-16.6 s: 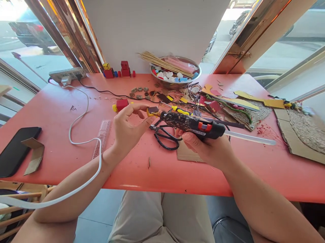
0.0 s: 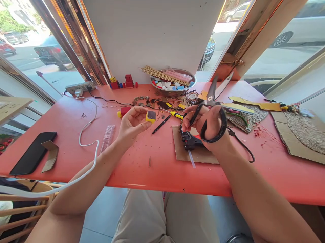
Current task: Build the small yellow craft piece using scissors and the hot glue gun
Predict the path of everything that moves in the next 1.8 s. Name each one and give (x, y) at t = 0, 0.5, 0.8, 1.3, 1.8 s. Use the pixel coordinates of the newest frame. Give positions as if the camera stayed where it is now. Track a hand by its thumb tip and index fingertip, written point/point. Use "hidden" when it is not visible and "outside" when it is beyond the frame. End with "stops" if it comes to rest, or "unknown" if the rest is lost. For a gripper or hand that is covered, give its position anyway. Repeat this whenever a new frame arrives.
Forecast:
small yellow and brown craft piece: (151, 117) (150, 118) (156, 124) (150, 118) (148, 121)
black-handled scissors: (209, 112) (190, 126) (191, 126) (184, 129) (172, 131)
left hand: (155, 125)/(144, 112) (159, 124)/(146, 114) (164, 131)/(155, 119) (148, 116)/(148, 114) (149, 115)/(151, 114)
right hand: (215, 100)/(183, 115) (180, 127)/(167, 133) (180, 125)/(165, 132) (168, 130)/(174, 131) (171, 137)/(170, 132)

